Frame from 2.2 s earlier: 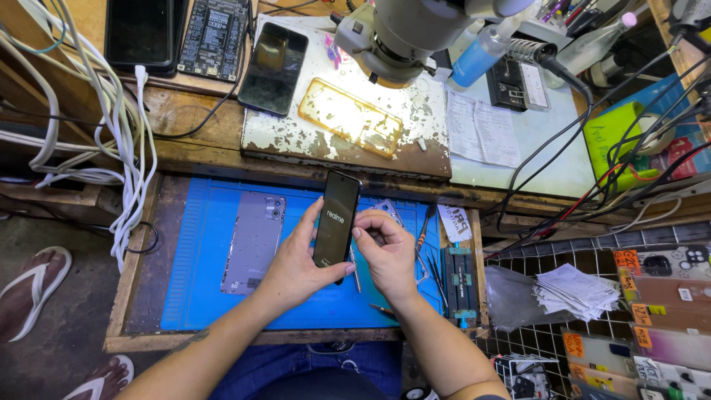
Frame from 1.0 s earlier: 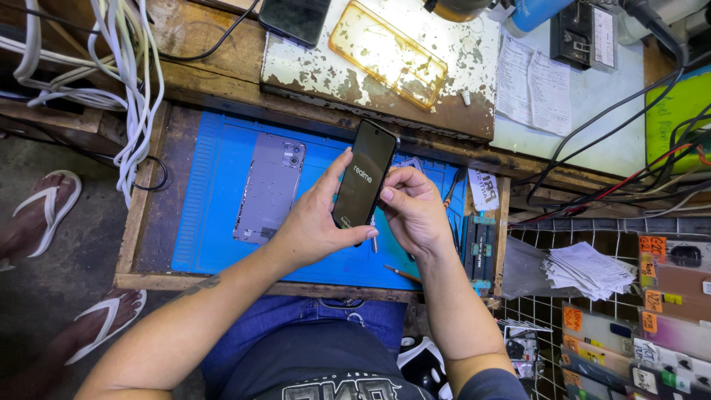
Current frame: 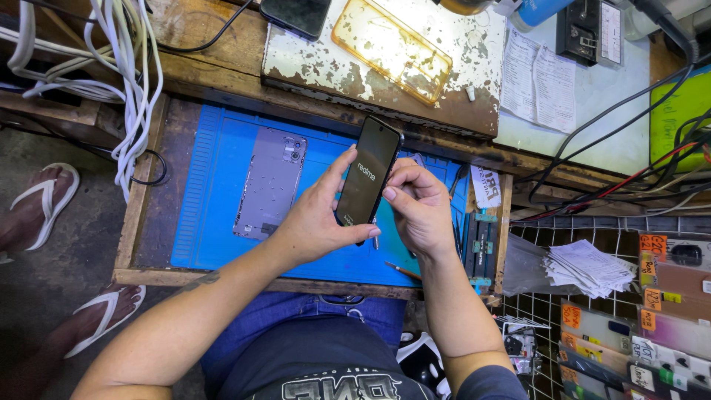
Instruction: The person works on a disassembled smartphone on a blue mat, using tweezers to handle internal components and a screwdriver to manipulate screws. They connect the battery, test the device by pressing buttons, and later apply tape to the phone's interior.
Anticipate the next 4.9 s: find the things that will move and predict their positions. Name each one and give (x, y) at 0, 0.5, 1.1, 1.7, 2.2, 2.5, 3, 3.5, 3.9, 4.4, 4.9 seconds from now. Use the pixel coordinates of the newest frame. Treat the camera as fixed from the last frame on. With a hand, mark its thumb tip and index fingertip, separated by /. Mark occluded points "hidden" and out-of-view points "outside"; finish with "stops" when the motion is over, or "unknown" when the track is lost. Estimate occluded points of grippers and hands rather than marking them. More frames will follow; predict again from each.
black smartphone with exposed back: (368, 172) (369, 179) (369, 178) (369, 179) (369, 180) (369, 181) (371, 192) (370, 216) (362, 217) stops
left hand: (377, 234)/(354, 148) (374, 235)/(359, 156) (375, 235)/(360, 155) (375, 238)/(359, 156) (375, 236)/(359, 156) (374, 236)/(359, 156) (369, 228)/(372, 167) (346, 219)/(388, 200) (352, 195)/(387, 194) (353, 200)/(386, 198) (353, 201)/(386, 197)
right hand: (386, 193)/(394, 186) (391, 188)/(394, 181) (393, 187)/(396, 181) (392, 188)/(397, 182) (390, 186)/(396, 181) (390, 186)/(395, 180) (392, 183)/(392, 179) (389, 189)/(403, 151) (380, 197)/(396, 158) (373, 200)/(390, 161) (373, 200)/(390, 161)

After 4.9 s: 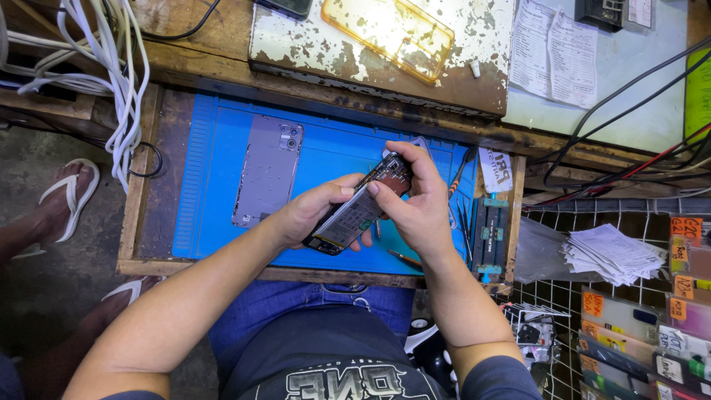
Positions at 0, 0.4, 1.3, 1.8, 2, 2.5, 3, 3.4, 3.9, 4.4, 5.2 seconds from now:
black smartphone with exposed back: (358, 206) (358, 206) (358, 201) (359, 200) (359, 200) (355, 200) (356, 204) (355, 199) (360, 196) (359, 194) (341, 166)
left hand: (349, 188)/(386, 183) (349, 188)/(385, 184) (344, 172)/(381, 186) (352, 183)/(379, 188) (353, 182)/(379, 188) (350, 184)/(376, 190) (350, 183)/(377, 188) (345, 176)/(375, 188) (347, 174)/(379, 182) (347, 183)/(377, 177) (312, 151)/(354, 143)
right hand: (371, 186)/(388, 145) (371, 187)/(387, 146) (377, 184)/(391, 143) (374, 181)/(385, 144) (373, 181)/(384, 143) (372, 181)/(383, 143) (372, 182)/(381, 145) (374, 178)/(382, 144) (378, 176)/(386, 141) (477, 137)/(488, 118) (495, 138)/(498, 127)

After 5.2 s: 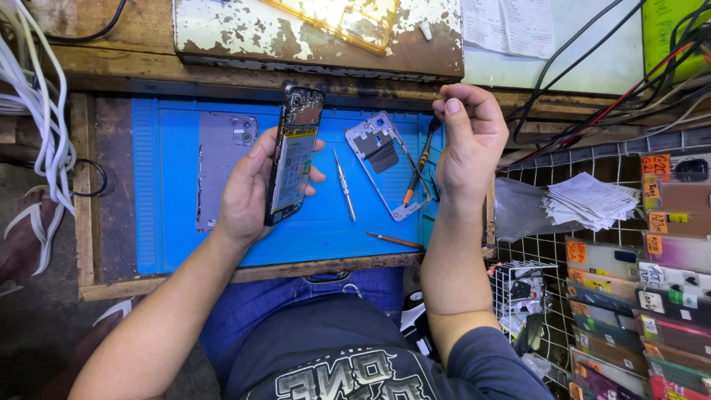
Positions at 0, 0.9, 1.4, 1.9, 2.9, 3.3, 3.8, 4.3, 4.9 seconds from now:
black smartphone with exposed back: (294, 154) (286, 152) (290, 149) (287, 151) (305, 147) stops
left hand: (258, 142)/(306, 127) (251, 146)/(296, 123) (230, 139)/(298, 119) (227, 144)/(298, 122) (248, 137)/(309, 113) (252, 135)/(306, 116) (252, 131)/(301, 114) (257, 125)/(304, 116) (251, 135)/(302, 115)
right hand: (452, 100)/(455, 89) (428, 104)/(432, 91) (438, 105)/(441, 92) (428, 103)/(430, 91) (371, 153)/(371, 138) (371, 160)/(369, 144) (369, 163)/(364, 144) (366, 164)/(360, 146) (362, 162)/(355, 151)

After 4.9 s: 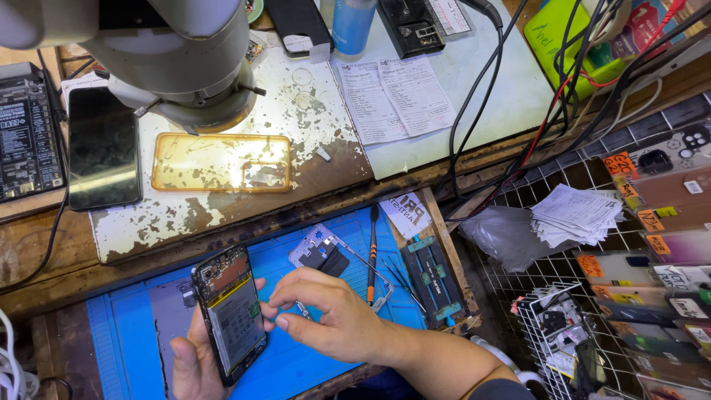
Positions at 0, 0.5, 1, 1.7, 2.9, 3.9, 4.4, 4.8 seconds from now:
black smartphone with exposed back: (230, 313) (226, 317) (220, 318) (221, 318) (219, 316) (233, 313) (233, 309) (252, 316)
left hand: (165, 342)/(233, 275) (159, 352)/(230, 278) (153, 357)/(224, 281) (151, 361)/(222, 282) (152, 359)/(222, 280) (149, 353)/(228, 280) (145, 350)/(227, 281) (158, 345)/(255, 286)
right hand: (279, 322)/(270, 313) (277, 321)/(272, 307) (276, 324)/(271, 308) (279, 319)/(274, 305) (281, 310)/(276, 298) (297, 239)/(290, 229) (280, 291)/(270, 279) (281, 264)/(270, 235)

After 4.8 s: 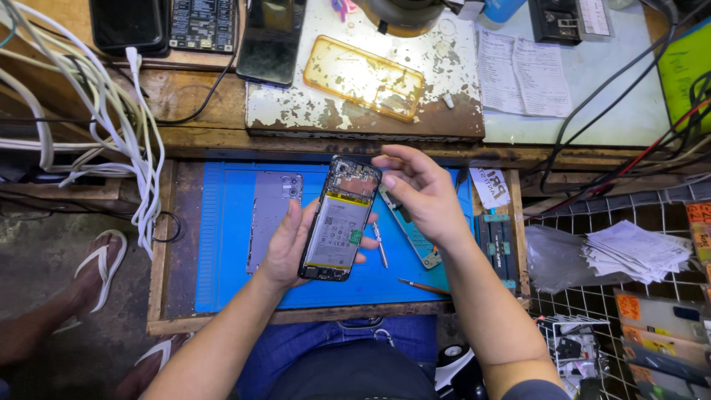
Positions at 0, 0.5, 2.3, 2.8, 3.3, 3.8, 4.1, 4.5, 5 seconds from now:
black smartphone with exposed back: (340, 218) (346, 232) (343, 238) stops
roll of masking tape: hidden hidden hidden hidden hidden hidden outside (415, 204) (379, 248)
left hand: (285, 200)/(359, 190) (336, 254)/(322, 219) (342, 292)/(318, 246) (339, 284)/(321, 248) (338, 283)/(325, 251) (338, 289)/(320, 245) (338, 293)/(314, 246) (393, 260)/(393, 209) (382, 237)/(387, 217)
right hand: (385, 180)/(381, 153) (362, 196)/(353, 180) outside outside unknown

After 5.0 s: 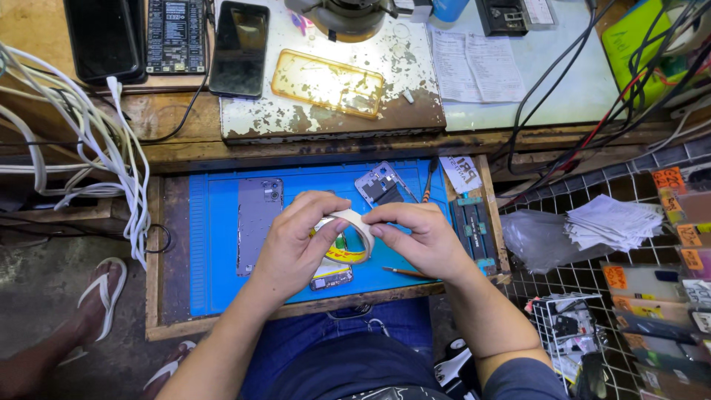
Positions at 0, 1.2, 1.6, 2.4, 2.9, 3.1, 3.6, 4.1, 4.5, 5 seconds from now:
roll of masking tape: (342, 236) (342, 298) (344, 343) (330, 299) (334, 297) (336, 296) (341, 294) (328, 315) (344, 332) (351, 366)
black-handled scissors: hidden hidden hidden hidden hidden outside outside (540, 11) (405, 252) (405, 313)
left hand: (343, 225)/(346, 207) (353, 305)/(339, 268) (342, 324)/(342, 305) (334, 294)/(331, 288) (338, 278)/(331, 274) (338, 276)/(332, 271) (346, 291)/(343, 280) (334, 306)/(328, 282) (355, 325)/(348, 297) (350, 340)/(351, 335)
right hand: (375, 233)/(367, 221) (347, 288)/(344, 274) (349, 312)/(347, 304) outside outside outside outside (546, 67)/(566, 30) (438, 249)/(423, 250) (403, 341)/(386, 302)

